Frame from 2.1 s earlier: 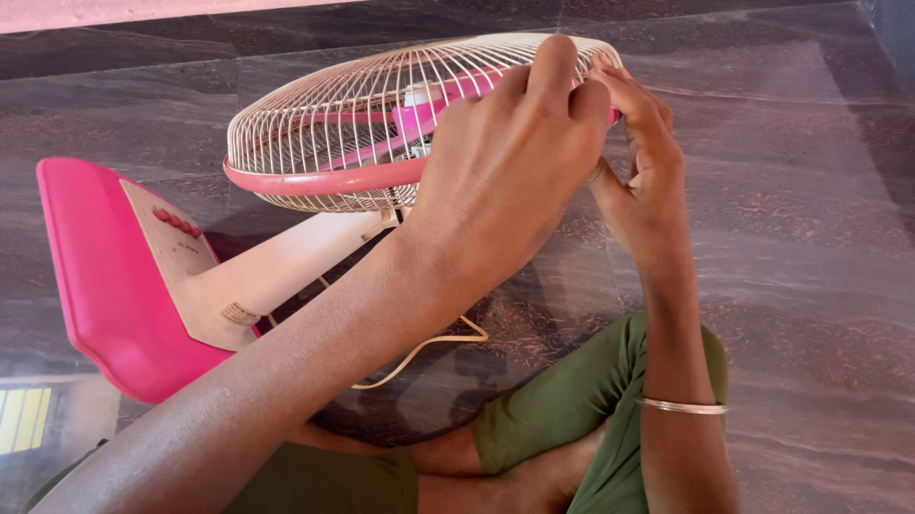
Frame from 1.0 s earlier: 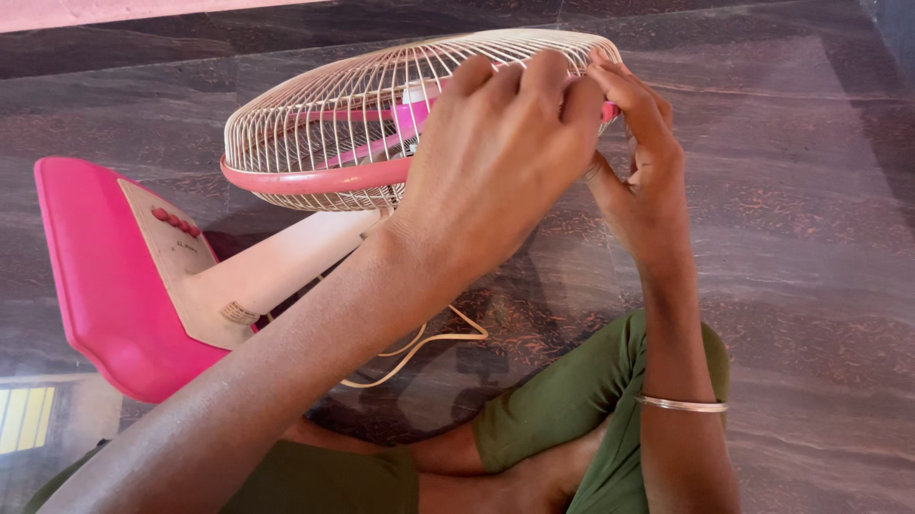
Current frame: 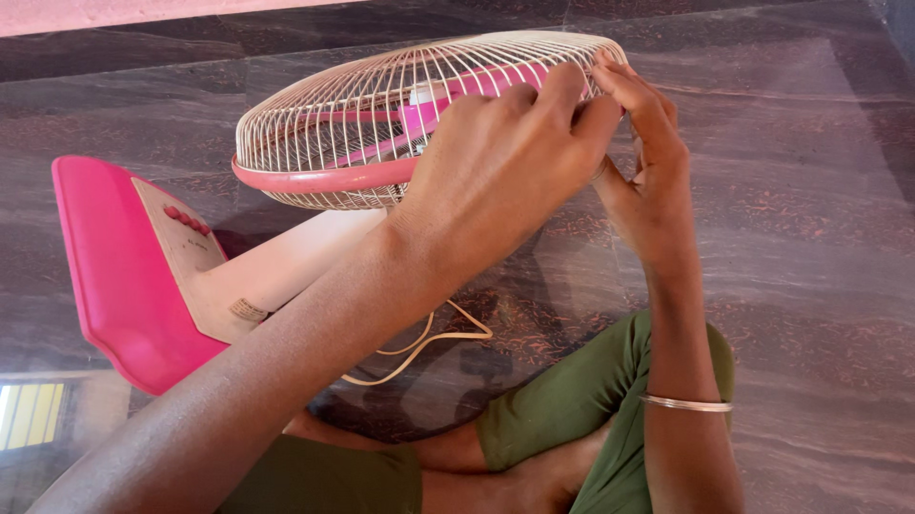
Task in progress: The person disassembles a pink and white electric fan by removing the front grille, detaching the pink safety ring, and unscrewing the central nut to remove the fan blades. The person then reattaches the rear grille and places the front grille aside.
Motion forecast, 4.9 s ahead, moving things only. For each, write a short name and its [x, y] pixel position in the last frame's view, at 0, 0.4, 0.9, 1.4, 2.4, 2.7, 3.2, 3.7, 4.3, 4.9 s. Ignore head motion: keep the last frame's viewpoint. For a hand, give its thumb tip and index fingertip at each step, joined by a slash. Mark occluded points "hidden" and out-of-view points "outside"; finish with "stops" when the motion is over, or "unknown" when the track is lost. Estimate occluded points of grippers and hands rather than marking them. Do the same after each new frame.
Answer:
yellow screwdriver: hidden hidden [562, 122] [568, 123] [545, 127] [582, 121] [580, 122] [579, 121] [579, 121] [576, 129]
left hand: [553, 124]/[564, 98] [542, 132]/[560, 97] [546, 122]/[561, 94] [548, 141]/[571, 94] [573, 154]/[558, 92] [524, 133]/[545, 100] [536, 123]/[540, 103] [524, 135]/[530, 110] [530, 133]/[550, 91] [554, 160]/[536, 104]

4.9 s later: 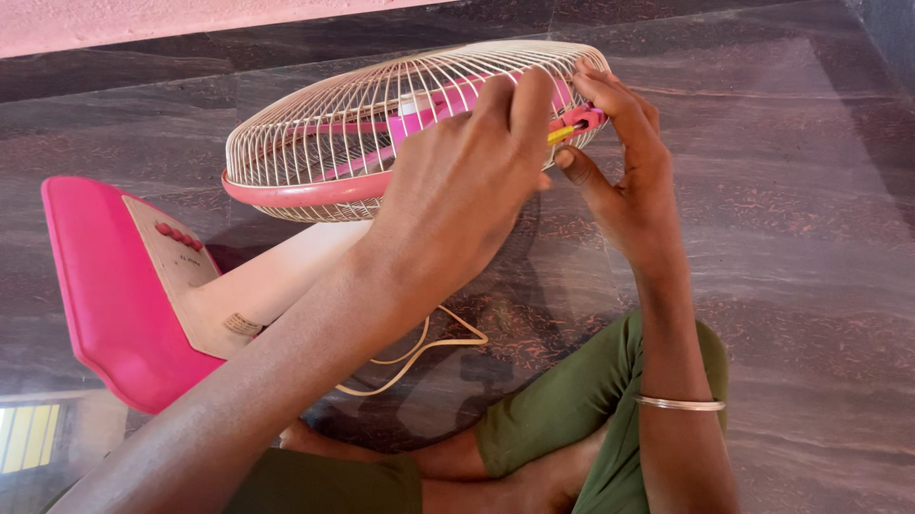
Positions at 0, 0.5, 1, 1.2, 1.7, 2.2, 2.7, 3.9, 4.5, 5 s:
yellow screwdriver: [555, 136] [570, 128] [567, 129] [537, 132] [540, 130] [543, 128] [546, 127] [556, 194] [529, 138] [557, 128]
left hand: [535, 167]/[514, 113] [544, 119]/[526, 103] [529, 140]/[510, 137] [527, 138]/[523, 107] [517, 138]/[515, 133] [523, 135]/[526, 113] [483, 153]/[490, 132] [520, 192]/[531, 115] [517, 138]/[523, 114] [502, 134]/[496, 138]
right hand: [549, 159]/[578, 78] [549, 156]/[577, 77] [548, 158]/[576, 79] [548, 159]/[578, 79] [549, 158]/[576, 78] [553, 158]/[576, 82] [546, 159]/[577, 77] [588, 121]/[585, 95] stops

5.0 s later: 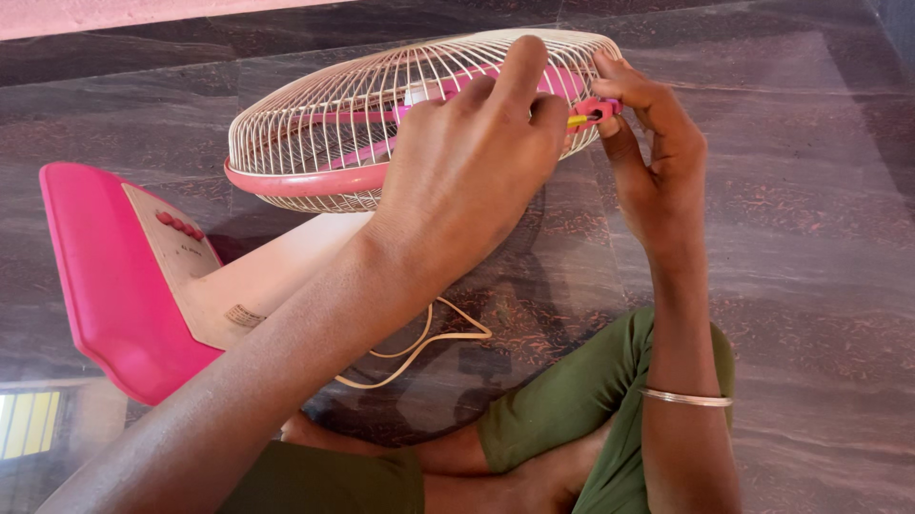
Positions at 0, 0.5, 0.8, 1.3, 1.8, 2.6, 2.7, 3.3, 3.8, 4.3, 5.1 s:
left hand: [513, 127]/[507, 130] [518, 129]/[509, 128] [524, 126]/[530, 101] [522, 132]/[548, 99] [535, 126]/[535, 106] [522, 134]/[540, 94] [530, 132]/[533, 103] [538, 132]/[525, 91] [510, 130]/[517, 112] [533, 124]/[535, 99] [537, 122]/[538, 108]

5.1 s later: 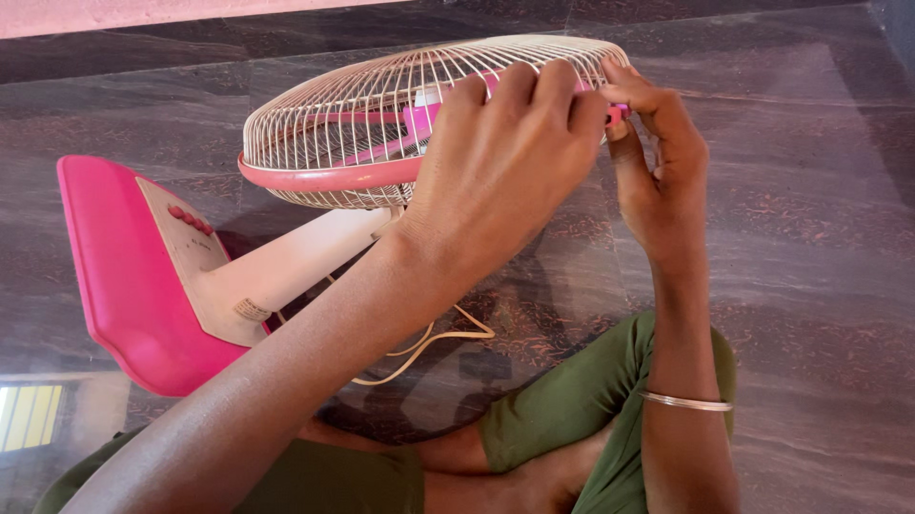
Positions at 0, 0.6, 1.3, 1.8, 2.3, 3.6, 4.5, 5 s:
left hand: [550, 126]/[552, 112] [527, 141]/[560, 78] [526, 151]/[566, 69] [549, 121]/[541, 92] [547, 128]/[543, 118] [531, 151]/[566, 72] [522, 140]/[572, 59] [550, 113]/[545, 106]

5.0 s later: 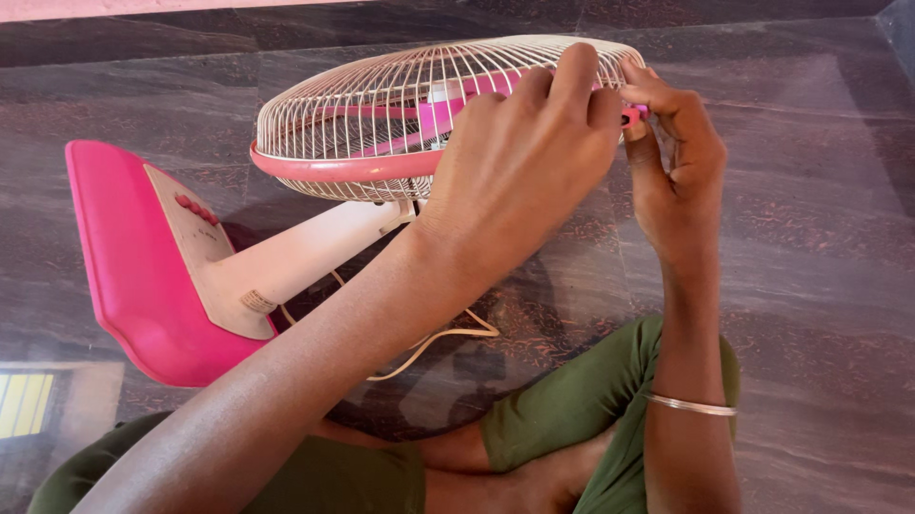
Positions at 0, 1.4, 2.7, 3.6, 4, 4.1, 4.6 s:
left hand: [571, 116]/[567, 108] [584, 123]/[586, 106] [586, 119]/[587, 86] [557, 154]/[573, 108] [568, 124]/[561, 109] [567, 120]/[563, 101] [571, 129]/[586, 80]

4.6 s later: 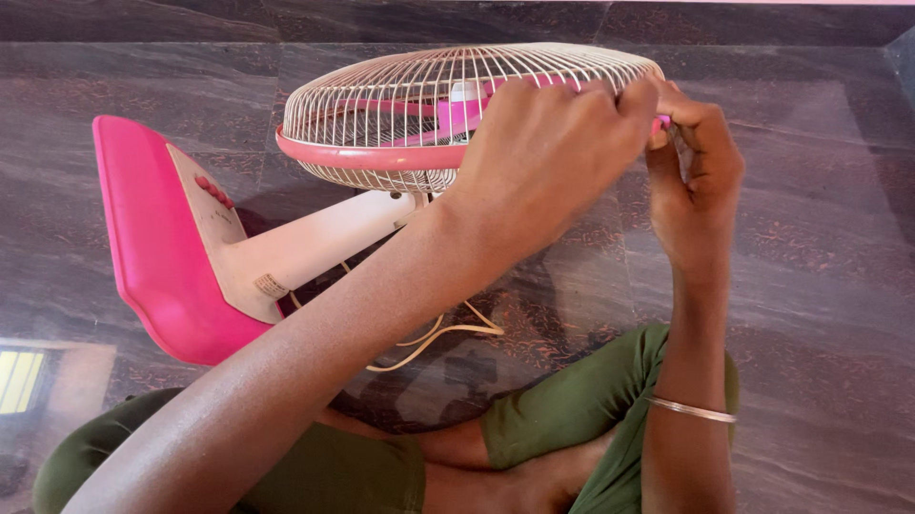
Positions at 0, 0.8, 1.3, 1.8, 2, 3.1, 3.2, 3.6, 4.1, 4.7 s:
yellow screwdriver: hidden [638, 129] [622, 136] [622, 139] [622, 135] [622, 128] [626, 131] [632, 127] stops
left hand: [594, 134]/[613, 87] [580, 130]/[588, 103] [558, 135]/[569, 114] [555, 138]/[564, 123] [559, 131]/[565, 123] [567, 143]/[582, 104] [569, 142]/[590, 105] [583, 129]/[594, 105] [583, 132]/[593, 106] [580, 122]/[606, 80]

